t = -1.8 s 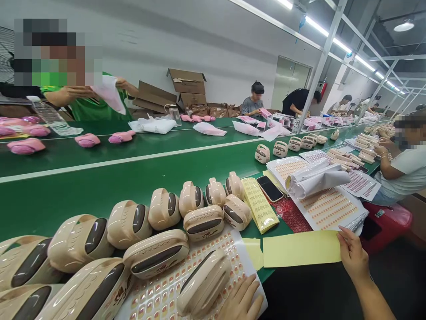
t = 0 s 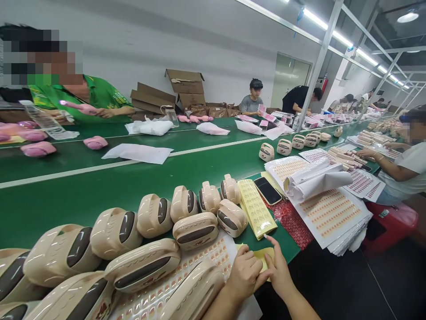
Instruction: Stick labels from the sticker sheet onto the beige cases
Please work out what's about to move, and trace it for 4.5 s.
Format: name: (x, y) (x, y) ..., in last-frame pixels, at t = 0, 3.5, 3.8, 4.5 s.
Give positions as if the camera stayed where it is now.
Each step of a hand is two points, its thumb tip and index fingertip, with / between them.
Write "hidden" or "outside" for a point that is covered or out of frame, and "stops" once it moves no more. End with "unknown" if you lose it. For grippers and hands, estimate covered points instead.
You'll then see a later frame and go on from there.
yellow backing paper strip: (262, 258) (247, 273) stops
right hand: (267, 252)/(266, 237) (271, 215)/(276, 219) (259, 233)/(261, 239) (196, 276)/(203, 282)

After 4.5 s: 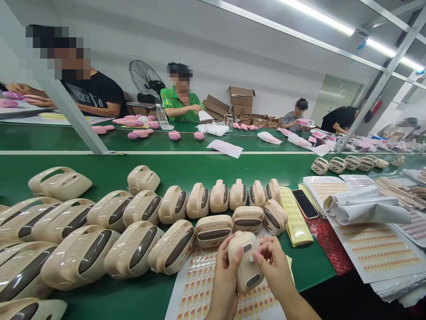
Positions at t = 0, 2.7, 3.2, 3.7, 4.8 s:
beige case with handle: (244, 260) (69, 309) stops
beige case with handle: (143, 180) (143, 180) (162, 165) (183, 180) (205, 288)
left hand: (240, 244)/(232, 236) (147, 180)/(146, 173) (181, 162)/(179, 160) (199, 217)/(208, 217) unknown

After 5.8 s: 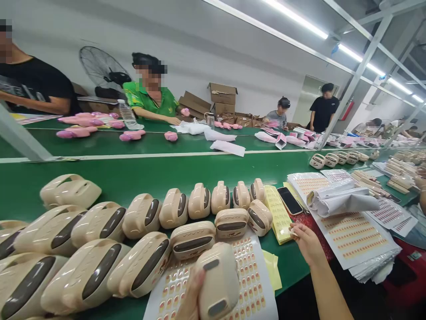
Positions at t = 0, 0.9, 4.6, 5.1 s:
beige case with handle: (70, 192) (70, 192) (227, 262) hidden
right hand: (290, 228)/(290, 234) (240, 261)/(239, 269) (248, 236)/(251, 213) (282, 226)/(284, 228)

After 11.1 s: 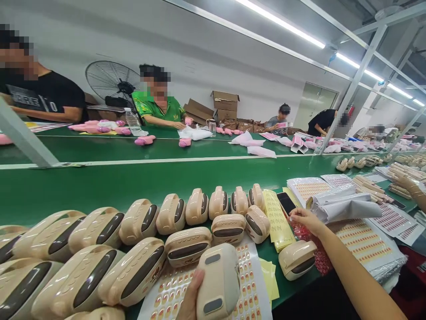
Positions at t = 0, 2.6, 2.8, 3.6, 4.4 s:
right hand: (287, 217)/(291, 220) outside outside outside outside

